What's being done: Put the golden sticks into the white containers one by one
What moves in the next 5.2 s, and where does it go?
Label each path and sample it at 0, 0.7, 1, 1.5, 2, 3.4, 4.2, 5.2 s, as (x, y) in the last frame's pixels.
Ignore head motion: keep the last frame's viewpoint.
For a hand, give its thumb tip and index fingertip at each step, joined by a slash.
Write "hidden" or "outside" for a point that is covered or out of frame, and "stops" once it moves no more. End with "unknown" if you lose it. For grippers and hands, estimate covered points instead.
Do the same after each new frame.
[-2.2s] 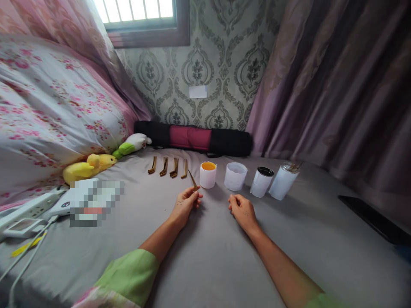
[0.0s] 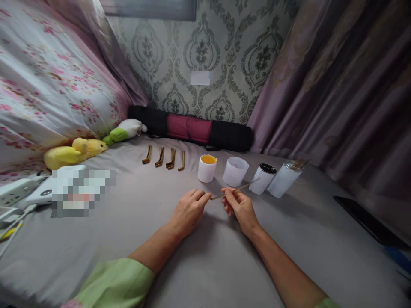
golden stick with bent end: (235, 190) (236, 192) (237, 192) (238, 191) (237, 192) (231, 196) (229, 196) (228, 194)
right hand: (228, 192)/(222, 192) (227, 192)/(223, 194) (229, 191)/(224, 194) (229, 192)/(225, 194) (228, 193)/(224, 196) (249, 186)/(243, 189) (256, 184)/(250, 187) (257, 183)/(252, 186)

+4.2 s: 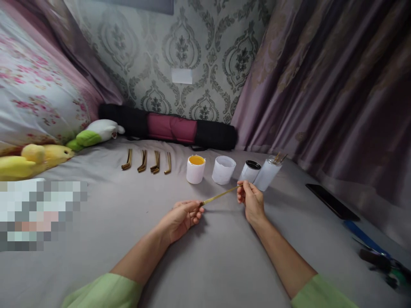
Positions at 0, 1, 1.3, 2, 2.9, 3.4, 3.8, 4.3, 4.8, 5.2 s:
golden stick with bent end: (220, 195) (219, 193) (221, 192) (267, 184) (302, 147) (303, 142) (289, 148) (282, 155) (278, 158) (278, 158)
left hand: (202, 204)/(203, 204) (199, 202)/(202, 200) (200, 203)/(203, 200) (196, 205)/(198, 198) (220, 215)/(222, 209) stops
right hand: (245, 181)/(239, 184) (246, 180)/(241, 183) (249, 176)/(242, 181) (297, 165)/(288, 172) (338, 123)/(327, 132) (330, 118)/(320, 125) (304, 128)/(297, 134) (287, 138)/(282, 143) (281, 145)/(277, 148) (281, 144)/(277, 147)

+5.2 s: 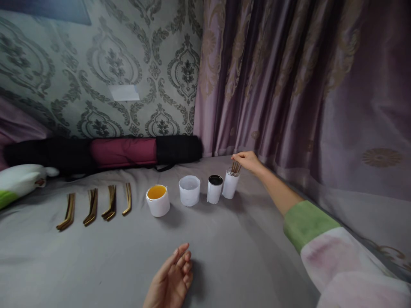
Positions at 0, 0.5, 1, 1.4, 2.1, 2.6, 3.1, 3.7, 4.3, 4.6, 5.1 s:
left hand: (182, 254)/(186, 246) (183, 254)/(186, 246) (183, 254)/(186, 246) (182, 254)/(186, 246) (182, 253)/(185, 246) (181, 253)/(185, 247) (176, 252)/(183, 247) (176, 253)/(182, 247) (175, 252)/(179, 249) (160, 243)/(161, 240) (138, 220)/(138, 219)
right hand: (233, 155)/(231, 158) (232, 159)/(230, 162) (235, 160)/(232, 161) (235, 160)/(232, 161) (240, 156)/(236, 159) (247, 154)/(243, 155) (245, 164)/(242, 165) (198, 212)/(196, 215) (195, 217)/(193, 222) stops

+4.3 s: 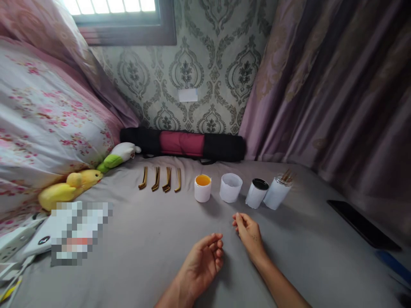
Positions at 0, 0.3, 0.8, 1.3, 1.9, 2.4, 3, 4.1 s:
left hand: (216, 237)/(220, 236) (204, 224)/(204, 223) (188, 199)/(188, 199) (182, 185)/(181, 186) (180, 182)/(181, 183) (181, 185)/(182, 185) (179, 188)/(182, 186) (177, 189)/(181, 187)

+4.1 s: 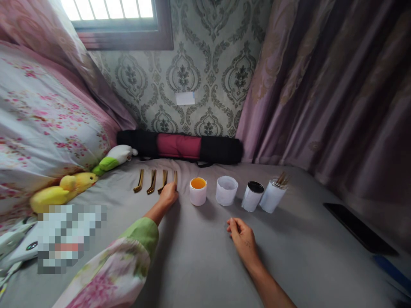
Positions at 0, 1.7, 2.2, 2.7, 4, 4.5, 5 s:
golden stick with bent end: hidden (176, 180) (177, 179) hidden (179, 190) (181, 196) (184, 201)

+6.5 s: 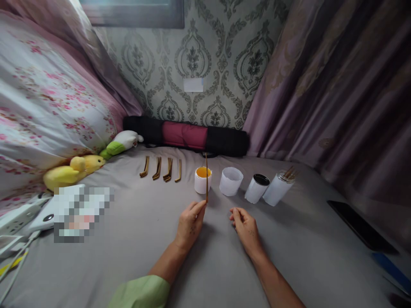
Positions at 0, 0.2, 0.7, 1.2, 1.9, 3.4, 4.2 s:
golden stick with bent end: (207, 179) (215, 181) (226, 189) (233, 200) (232, 210) (239, 208) (236, 210)
left hand: (207, 209)/(211, 202) (208, 212)/(212, 204) (208, 214)/(214, 207) (209, 218)/(217, 211) (211, 219)/(218, 214) (216, 214)/(219, 213) (216, 215)/(219, 215)

